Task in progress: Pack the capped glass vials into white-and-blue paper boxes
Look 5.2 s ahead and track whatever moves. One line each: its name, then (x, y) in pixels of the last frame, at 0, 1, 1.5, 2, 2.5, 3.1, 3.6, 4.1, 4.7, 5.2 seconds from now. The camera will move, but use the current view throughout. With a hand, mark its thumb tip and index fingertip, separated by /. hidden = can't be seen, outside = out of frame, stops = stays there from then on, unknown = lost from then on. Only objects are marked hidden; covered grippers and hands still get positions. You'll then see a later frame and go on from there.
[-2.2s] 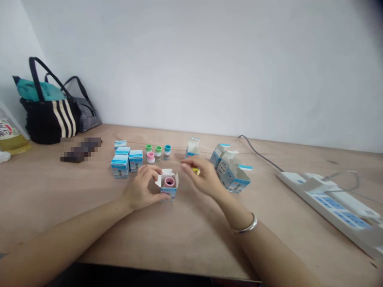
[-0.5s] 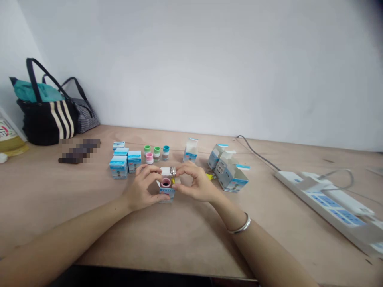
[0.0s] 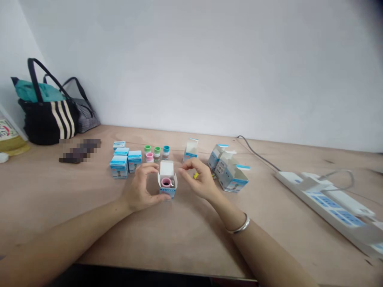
white-and-blue paper box: (168, 187) (166, 189) (154, 178) (135, 167) (134, 166) stops
white-and-blue paper box: (191, 151) (191, 151) (191, 151) (191, 151) (191, 155) (165, 177) (168, 179) (169, 181) stops
blue-capped glass vial: (166, 151) (166, 151) (166, 151) (166, 151) (166, 151) (166, 151) (166, 151) (175, 148) (167, 174) (167, 176)
left hand: (167, 195)/(158, 171) (165, 191)/(160, 174) (157, 186)/(161, 172) (135, 167)/(136, 162) (151, 177)/(157, 167) (164, 183)/(168, 169) (162, 184)/(162, 171) (164, 185)/(162, 172) (165, 185)/(163, 168) (165, 186)/(166, 171)
right hand: (180, 169)/(182, 170) (169, 186)/(170, 186) (170, 189)/(171, 179) (172, 181)/(174, 182) (196, 157)/(194, 154) (170, 177)/(171, 177) (176, 155)/(172, 151) (178, 150)/(180, 149) (173, 172)/(171, 168) (185, 166)/(185, 166)

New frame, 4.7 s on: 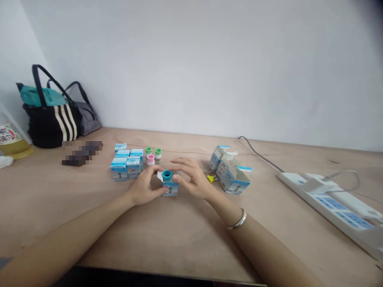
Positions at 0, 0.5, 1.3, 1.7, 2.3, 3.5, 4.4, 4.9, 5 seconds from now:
metal hose clamp with yellow key: (198, 185) (198, 185) (197, 182) (197, 181) (187, 174) (177, 178) hidden hidden hidden
left hand: (166, 187)/(164, 170) (166, 188)/(167, 173) (167, 188)/(167, 169) (167, 188)/(168, 174) (166, 188)/(168, 177) (166, 189)/(162, 171) (166, 185)/(166, 177) (165, 185)/(166, 173) (165, 185)/(166, 174)
right hand: (174, 174)/(172, 170) (185, 168)/(186, 168) (170, 175)/(170, 177) (198, 173)/(203, 175) (187, 174)/(189, 177) (183, 165)/(183, 168) (176, 175)/(173, 168) (174, 180)/(173, 179) (174, 180)/(173, 180)

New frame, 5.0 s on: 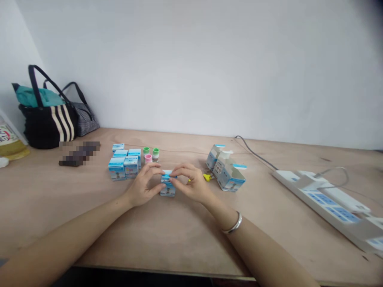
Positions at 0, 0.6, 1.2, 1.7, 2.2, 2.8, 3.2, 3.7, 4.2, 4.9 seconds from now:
white-and-blue paper box: (168, 185) (173, 171) (167, 155) (167, 155) (167, 155) (167, 155) (167, 155) (172, 153) stops
white-and-blue paper box: (214, 156) (214, 156) (214, 156) (212, 151) (160, 171) (164, 180) (163, 183) (161, 181) (161, 182) (164, 184)
green-capped glass vial: (156, 154) (156, 154) (156, 154) (156, 154) (156, 154) (156, 154) (156, 154) (156, 154) (173, 141) (167, 177)
left hand: (163, 184)/(164, 173) (163, 185)/(165, 171) (162, 191)/(168, 179) (162, 193)/(168, 183) (164, 184)/(164, 164) (163, 186)/(158, 171) (162, 187)/(160, 170) (163, 189)/(161, 170) (164, 189)/(161, 170) (163, 188)/(165, 175)
right hand: (171, 178)/(171, 178) (173, 175)/(174, 162) (179, 158)/(182, 149) (197, 154)/(198, 153) (166, 174)/(158, 174) (174, 171)/(171, 172) (170, 157)/(169, 143) (164, 150)/(163, 143) (176, 141)/(176, 141) (174, 176)/(173, 172)

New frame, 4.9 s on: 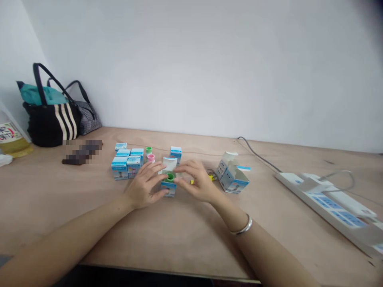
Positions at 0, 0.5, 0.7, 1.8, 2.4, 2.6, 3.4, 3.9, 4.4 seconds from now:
white-and-blue paper box: (169, 186) (169, 186) (169, 186) (169, 187) (171, 188) (171, 187) (172, 186) (191, 159) (187, 154)
right hand: (177, 177)/(176, 172) (198, 184)/(198, 182) (198, 184)/(193, 181) (176, 180)/(173, 168) (175, 176)/(175, 159) (173, 180)/(170, 168) (170, 188)/(172, 179) (192, 160)/(191, 145) (207, 154)/(207, 155)

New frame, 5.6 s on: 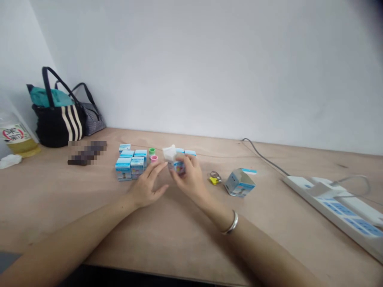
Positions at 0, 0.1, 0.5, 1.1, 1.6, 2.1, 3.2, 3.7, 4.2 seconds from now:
white-and-blue paper box: (175, 162) (172, 172) (170, 183) (167, 184) (169, 185) (170, 187) stops
pink-capped glass vial: (154, 159) (154, 159) (154, 159) (154, 160) (171, 163) (173, 169) (170, 181) stops
metal hose clamp with yellow key: (214, 179) (214, 179) (214, 179) (214, 179) (214, 179) (214, 179) hidden (188, 164) (177, 173)
left hand: (165, 184)/(167, 163) (165, 186)/(170, 165) (167, 189)/(165, 177) (167, 193)/(161, 181) (166, 193)/(162, 181) (166, 192)/(162, 177) (168, 192)/(168, 178) stops
right hand: (174, 167)/(175, 157) (166, 178)/(170, 168) (177, 174)/(175, 175) (161, 160)/(155, 156) (173, 163)/(174, 164) (176, 175)/(177, 174) (210, 174)/(209, 174) (187, 166)/(190, 171) (177, 178)/(179, 179)

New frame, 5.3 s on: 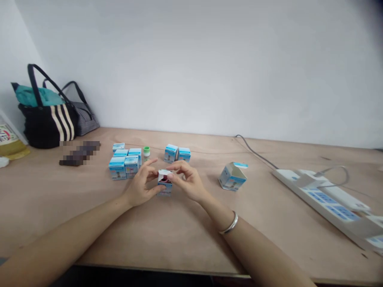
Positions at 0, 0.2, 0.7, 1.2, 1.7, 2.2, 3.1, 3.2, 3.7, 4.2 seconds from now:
white-and-blue paper box: (165, 185) (164, 184) (164, 182) (200, 163) (194, 158) stops
white-and-blue paper box: (233, 177) (233, 177) (233, 177) (233, 177) (233, 177) (236, 175) (163, 180) (163, 181) (165, 182) (164, 185)
left hand: (163, 186)/(158, 175) (163, 187)/(158, 171) (161, 184)/(162, 180) (161, 187)/(165, 179) (162, 189)/(167, 184) (163, 191)/(166, 187) (162, 183)/(158, 169) (162, 182)/(158, 166) (160, 186)/(165, 173) (161, 188)/(161, 182)
right hand: (168, 174)/(167, 170) (167, 178)/(167, 177) (163, 190)/(165, 182) (200, 164)/(201, 153) (199, 161)/(198, 146) (206, 172)/(209, 172) (159, 181)/(149, 167) (160, 179)/(152, 164) (176, 172)/(167, 164) (163, 148)/(159, 148)

